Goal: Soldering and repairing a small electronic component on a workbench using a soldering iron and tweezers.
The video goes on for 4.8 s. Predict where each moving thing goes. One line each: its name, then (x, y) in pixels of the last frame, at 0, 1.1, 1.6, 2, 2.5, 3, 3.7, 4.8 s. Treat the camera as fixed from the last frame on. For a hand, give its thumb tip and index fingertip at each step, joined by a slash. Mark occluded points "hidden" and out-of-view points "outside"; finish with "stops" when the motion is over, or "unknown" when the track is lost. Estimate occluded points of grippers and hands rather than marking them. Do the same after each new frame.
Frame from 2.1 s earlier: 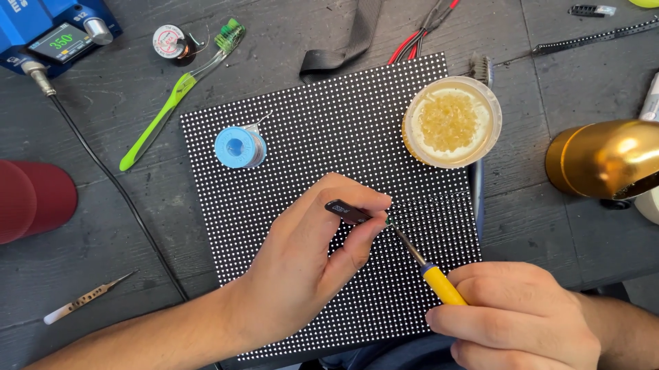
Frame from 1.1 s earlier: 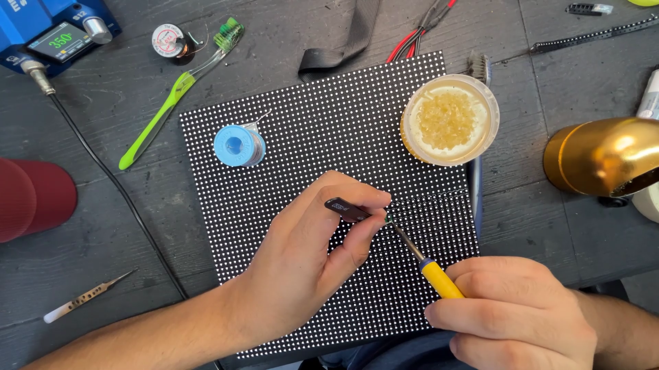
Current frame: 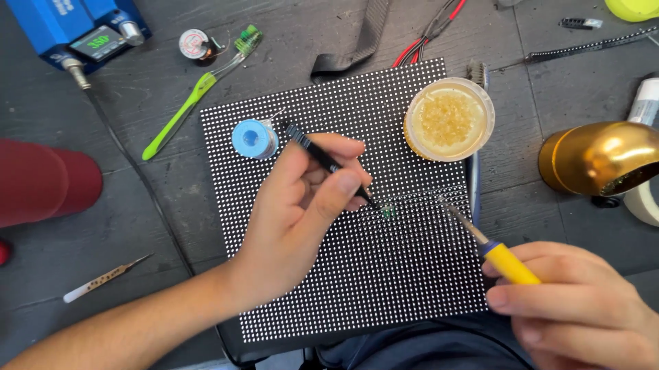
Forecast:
yellow and blue soldering iron: (511, 266) outside outside outside hidden outside (592, 345) (602, 317)
black tweezers: (327, 161) (327, 199) stops
small wire spool with white and red label: (198, 45) (216, 34) (288, 106) (378, 195) outside outside outside (475, 359)
left hand: (349, 181)/(358, 152) (271, 107)/(264, 116) unknown
right hand: (545, 347)/(514, 323) outside outside outside outside outside outside/(515, 360) (550, 367)/(540, 343)

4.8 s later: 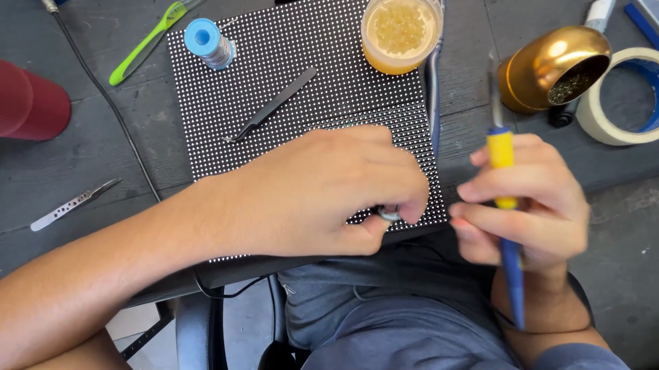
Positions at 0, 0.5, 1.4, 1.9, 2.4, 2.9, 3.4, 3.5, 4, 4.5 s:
yellow and blue soldering iron: (504, 175) (599, 234) (488, 204) (459, 211) (520, 207) (589, 254) (487, 242) (489, 245) (494, 252) (463, 258)
blue solder spool: (209, 43) (209, 43) (209, 43) (209, 43) (209, 43) (209, 43) (197, 36) (194, 34) (176, 23) (304, 290)
small wire spool with white and red label: (389, 214) (396, 221) (410, 235) (396, 235) (384, 234) (376, 220) (372, 203) stops
left hand: (378, 215)/(403, 222) (371, 220)/(391, 227) (422, 246)/(422, 241) (387, 247)/(406, 242) (364, 236)/(384, 232) (349, 219)/(366, 214) (257, 120)/(302, 93) (191, 55)/(237, 20) (168, 28)/(142, 57) (328, 262)/(330, 266)
right hand: (460, 225)/(458, 215) (564, 267)/(556, 239) (436, 280)/(435, 240) (414, 263)/(413, 253) (486, 260)/(481, 255) (626, 318)/(582, 298) (597, 261)/(539, 268) (600, 261)/(539, 271) (612, 265)/(538, 277) (571, 275)/(505, 283)

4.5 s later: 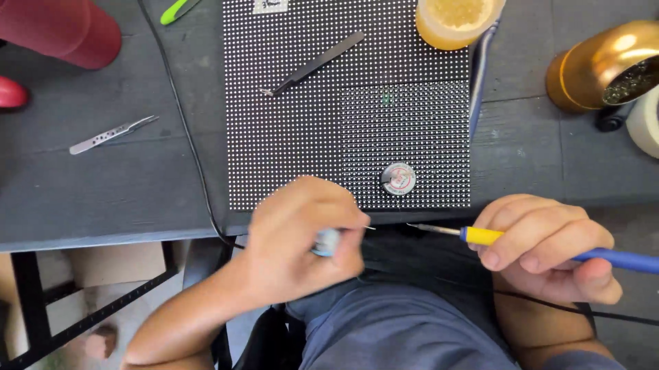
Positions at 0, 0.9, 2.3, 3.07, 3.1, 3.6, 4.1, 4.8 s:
yellow and blue soldering iron: (487, 237) (470, 219) (476, 216) (477, 217) (477, 217) (477, 217) (482, 223) (488, 234)
blue solder spool: (326, 243) (360, 221) (374, 224) (373, 227) (373, 226) (363, 224) (154, 109) (167, 112)
left hand: (355, 218)/(358, 218) (380, 200)/(377, 209) (383, 199)/(383, 216) (383, 200)/(383, 217) (383, 201)/(383, 216) (390, 212)/(369, 219) (179, 99)/(161, 74) (300, 80)/(309, 61)
right hand: (598, 263)/(526, 267) (569, 230)/(511, 255) (572, 228)/(517, 254) (573, 228)/(518, 257) (574, 228)/(519, 257) (575, 231)/(520, 256) (588, 239)/(524, 265) (597, 258)/(534, 276)

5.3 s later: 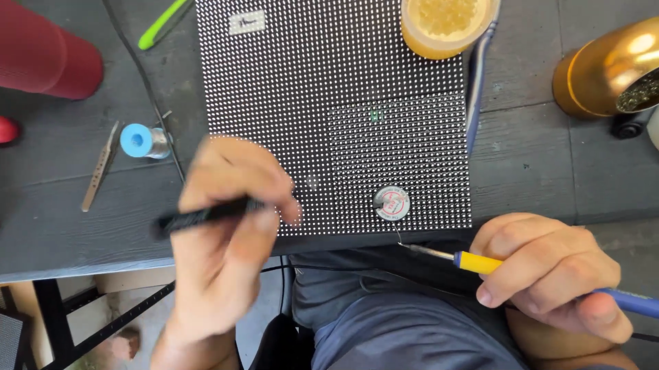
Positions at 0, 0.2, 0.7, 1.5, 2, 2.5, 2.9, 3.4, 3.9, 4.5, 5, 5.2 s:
yellow and blue soldering iron: (482, 264) (478, 260) (467, 256) (462, 258) (462, 258) (461, 257) (460, 258) (460, 258) (461, 258) (463, 260) (464, 257) (513, 270)
black tweezers: (227, 210) (260, 243) (334, 217) (343, 210) (336, 205) (338, 206) (339, 207) (338, 206) (337, 206) (336, 207) (334, 209) (342, 208)
left hand: (268, 201)/(279, 195) (300, 245)/(306, 238) (354, 232)/(340, 216) (369, 225)/(346, 194) (363, 225)/(340, 189) (365, 224)/(342, 190) (367, 224)/(342, 193) (366, 224)/(341, 193) (367, 224)/(342, 192) (364, 223)/(342, 195) (367, 224)/(341, 195) (376, 228)/(347, 195)
right hand: (600, 303)/(532, 312) (590, 295)/(526, 306) (558, 286)/(512, 299) (545, 288)/(503, 299) (544, 290)/(505, 300) (540, 292)/(502, 299) (541, 290)/(501, 300) (536, 290)/(499, 300) (539, 292)/(502, 301) (542, 294)/(507, 300) (554, 285)/(507, 303) (647, 319)/(571, 318)

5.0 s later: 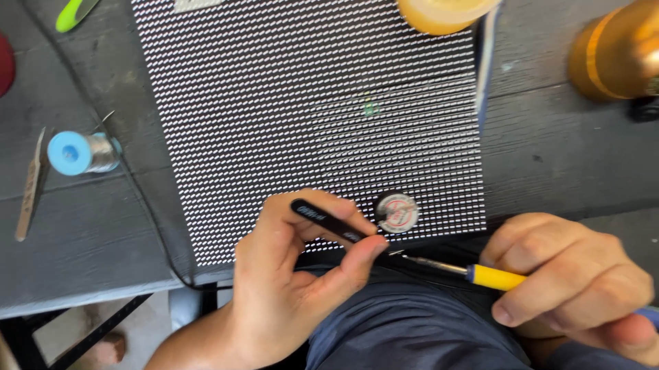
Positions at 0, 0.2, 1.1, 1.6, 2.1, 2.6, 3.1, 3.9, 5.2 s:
yellow and blue soldering iron: (499, 279) (559, 291) hidden outside outside (543, 149) (536, 150) (492, 168) (486, 162)
black tweezers: (335, 226) (348, 226) (354, 256) outside (389, 204) (267, 37) (266, 30) (289, 19) (281, 19)
small wire spool with white and red label: (396, 213) (396, 213) (396, 213) (396, 213) (395, 179) (348, 60) (354, 46) stops
left hand: (379, 246)/(344, 212) (390, 249)/(352, 213) (389, 275)/(364, 235) outside (442, 224)/(446, 197) (354, 65)/outside (310, 37)/(325, 53) (332, 44)/(316, 20) (326, 32)/(314, 23)
right hand: (640, 330)/(553, 330) outside/(630, 345) unknown

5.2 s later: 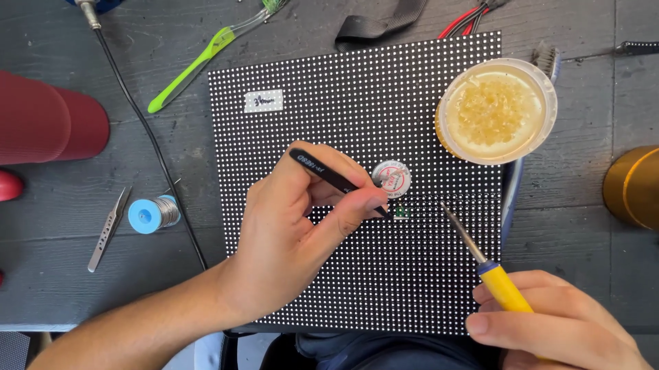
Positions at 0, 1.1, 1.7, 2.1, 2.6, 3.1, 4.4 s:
yellow and blue soldering iron: (507, 292) (477, 289) (477, 289) (474, 291) (466, 289) stops
black tweezers: (336, 180) (350, 182) stops
left hand: (372, 197)/(363, 182) (390, 196)/(378, 178) (385, 194)/(380, 180) stops
right hand: (502, 346)/(478, 319) (493, 341)/(451, 324) (473, 337)/(445, 321) (469, 344)/(448, 320) (457, 339)/(438, 315) stops

